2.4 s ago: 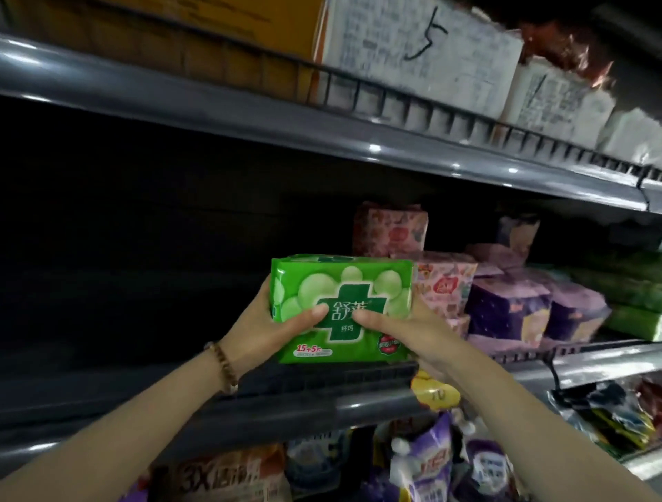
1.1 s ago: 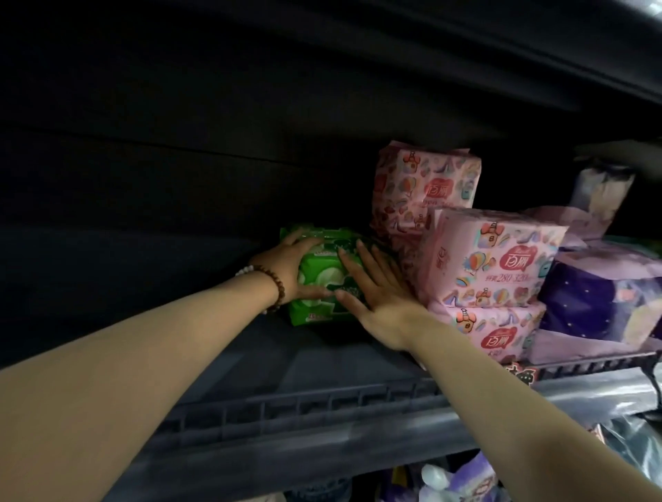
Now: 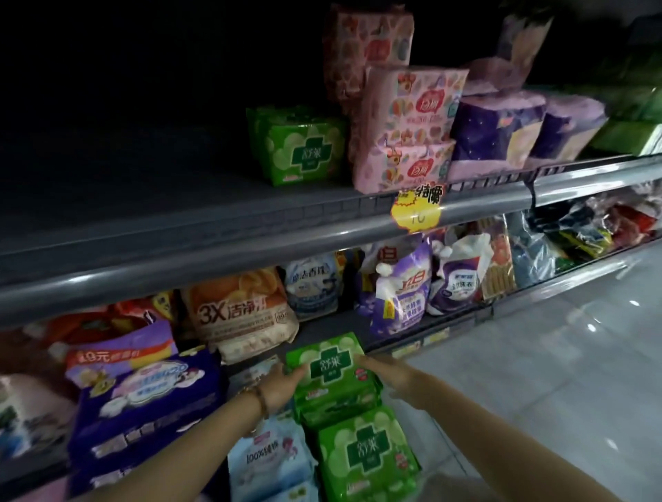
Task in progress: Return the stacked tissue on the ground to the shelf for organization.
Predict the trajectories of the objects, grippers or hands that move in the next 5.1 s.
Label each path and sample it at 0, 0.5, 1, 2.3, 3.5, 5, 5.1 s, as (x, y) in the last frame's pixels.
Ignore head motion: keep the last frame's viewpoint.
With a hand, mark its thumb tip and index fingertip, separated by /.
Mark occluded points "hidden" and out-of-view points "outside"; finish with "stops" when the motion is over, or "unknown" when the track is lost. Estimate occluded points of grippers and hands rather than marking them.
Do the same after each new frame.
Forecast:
green tissue packs: (329, 367) (337, 364) (362, 304) (318, 165) stops
green tissue packs: (366, 453) (366, 453) (366, 453) hidden (372, 459) (382, 343) (397, 322)
left hand: (309, 359)/(292, 358) (308, 351)/(297, 359) (359, 319)/(350, 298) (298, 160)/(294, 122) (356, 425)/(324, 404) (365, 309)/(349, 318) (377, 285)/(362, 288)
right hand: (351, 353)/(362, 364) (348, 358)/(361, 364) (395, 293)/(401, 280) (333, 173)/(347, 133) (364, 437)/(377, 453) (408, 330)/(389, 338) (423, 312)/(403, 312)

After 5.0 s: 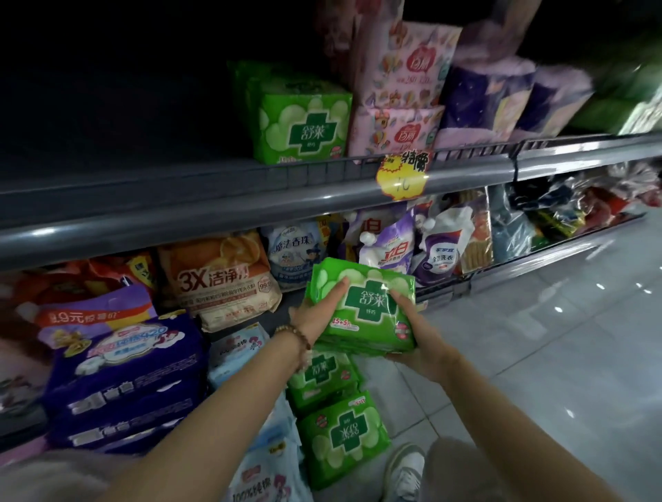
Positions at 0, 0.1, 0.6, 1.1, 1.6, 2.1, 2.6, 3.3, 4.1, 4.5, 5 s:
green tissue packs: (362, 305) (376, 281) (384, 90) (279, 15) (285, 32) (292, 37) stops
green tissue packs: (344, 435) (344, 435) (344, 435) (344, 435) (344, 435) (344, 435) (344, 435) (344, 435) (362, 387) (385, 327) (310, 254)
left hand: (346, 273)/(331, 286) (359, 246)/(345, 254) (341, 35)/(333, 46) (270, 21)/outside (277, 58)/(248, 32) (289, 65)/(259, 46) (295, 147)/(252, 92) (334, 373)/(321, 379) (361, 365)/(321, 380) (349, 299)/(322, 302) (297, 269)/(244, 227)
right hand: (388, 294)/(370, 304) (402, 273)/(384, 277) (420, 93)/(423, 78) (290, 42)/outside (287, 77)/(281, 43) (296, 79)/(302, 44) (326, 144)/(321, 110) (361, 374)/(377, 361) (382, 376)/(384, 372) (407, 299)/(398, 285) (366, 269)/(332, 282)

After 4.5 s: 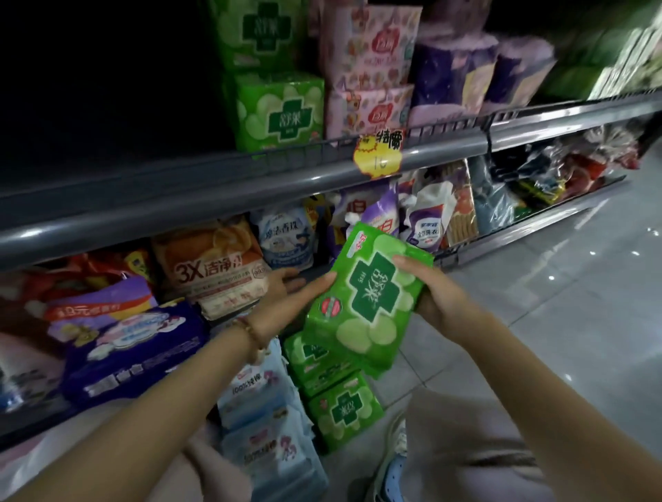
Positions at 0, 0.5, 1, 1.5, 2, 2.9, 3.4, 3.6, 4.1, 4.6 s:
green tissue packs: (369, 294) (293, 229) (320, 208) (285, 25) (269, 36) (273, 49) stops
green tissue packs: (313, 354) (313, 354) (313, 354) hidden hidden (324, 345) (320, 349) (320, 350) (353, 345) (413, 276)
left hand: (333, 269)/(312, 278) (280, 243)/(230, 210) (272, 206)/(271, 184) (259, 36)/outside (259, 46)/(211, 8) (323, 325)/(299, 339) (305, 338)/(300, 363) (297, 332)/(292, 361) (348, 330)/(347, 352) (414, 270)/(402, 269)
right hand: (385, 265)/(380, 256) (342, 237)/(317, 255) (341, 211)/(343, 207) (312, 24)/outside (277, 57)/outside (352, 329)/(358, 317) (339, 334)/(349, 335) (334, 337)/(340, 340) (363, 335)/(362, 339) (430, 278)/(426, 260)

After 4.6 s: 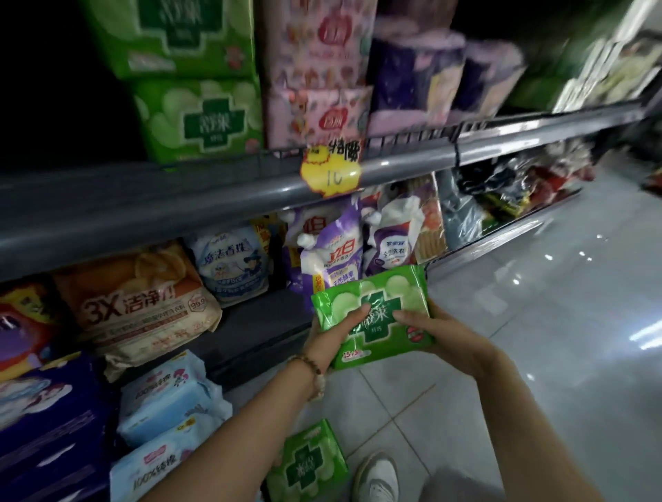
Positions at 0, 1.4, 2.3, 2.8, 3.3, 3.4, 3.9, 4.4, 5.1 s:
green tissue packs: (373, 316) outside outside outside outside stops
green tissue packs: (306, 464) hidden hidden hidden hidden hidden (311, 464) (307, 464) (337, 347)
left hand: (373, 311)/(362, 304) outside outside outside (211, 203)/(138, 114) (265, 285)/(216, 220) (319, 421)/(279, 431) (307, 427)/(289, 453) (311, 325)/(273, 320)
right hand: (393, 320)/(389, 294) outside outside outside (261, 153)/(247, 104) (288, 235)/(282, 203) (329, 421)/(345, 407) (323, 454)/(329, 464) (354, 327)/(357, 309)

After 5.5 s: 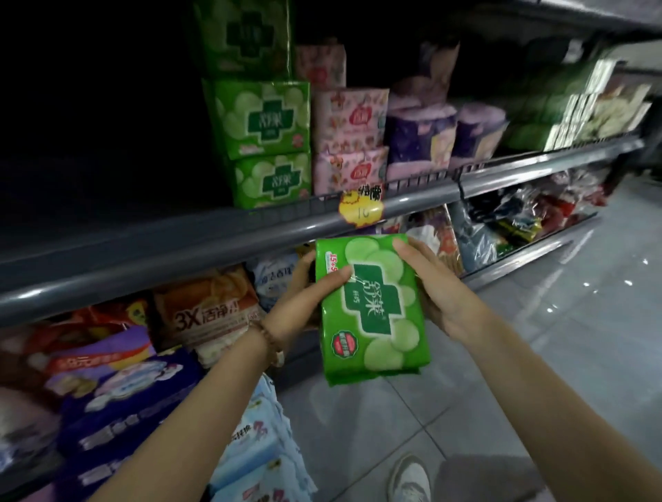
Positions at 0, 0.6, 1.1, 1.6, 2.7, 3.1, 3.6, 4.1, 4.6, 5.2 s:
green tissue packs: (370, 305) (308, 148) (263, 40) (255, 36) hidden hidden hidden hidden (253, 40) (253, 40)
light blue tissue packs: (248, 430) hidden hidden hidden (240, 439) (244, 433) (236, 481) (256, 497) (211, 326) (159, 163)
left hand: (356, 274)/(339, 258) (268, 145)/(253, 142) (244, 38)/(211, 10) (239, 73)/(187, 52) (217, 438)/(209, 467) (226, 428)/(234, 450) (227, 457)/(239, 473) (243, 474)/(266, 497) (187, 331)/(162, 276) (157, 163)/(118, 112)
right hand: (386, 240)/(383, 238) (333, 172)/(336, 161) (279, 50)/(300, 27) (284, 62)/(309, 39) (236, 420)/(269, 415) (247, 415)/(258, 430) (234, 461)/(240, 467) (252, 466)/(250, 481) (218, 337)/(251, 268) (150, 178)/(178, 113)

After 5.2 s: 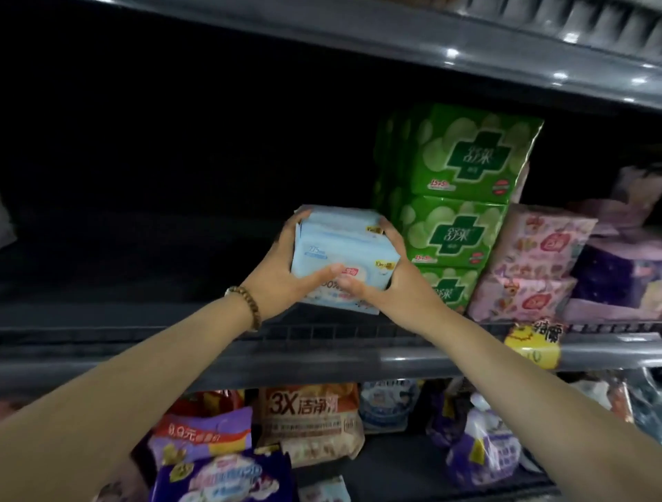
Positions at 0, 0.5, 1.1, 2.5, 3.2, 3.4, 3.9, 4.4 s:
light blue tissue packs: (344, 264) (340, 290) (342, 256) (339, 273) stops
left hand: (348, 268)/(319, 207) (336, 315)/(338, 243) (335, 267)/(330, 224) outside outside outside outside outside
right hand: (335, 281)/(369, 213) (356, 321)/(348, 279) (357, 301)/(344, 275) outside outside outside outside outside

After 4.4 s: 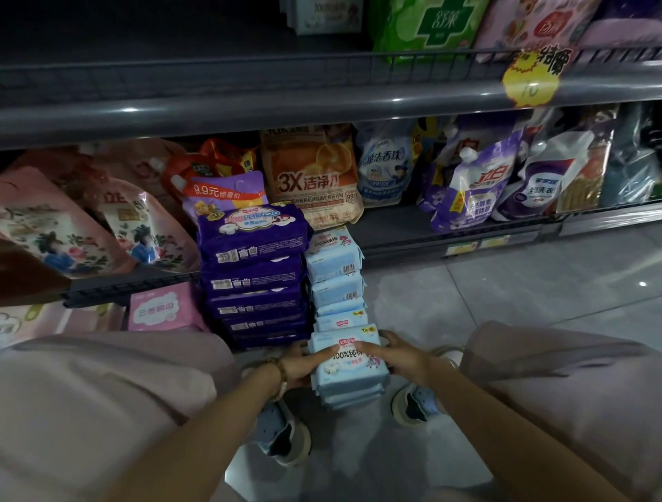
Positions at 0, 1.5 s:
light blue tissue packs: (348, 358) outside
left hand: (341, 349)/(337, 346) outside
right hand: (350, 346)/(353, 339) (349, 8)/outside

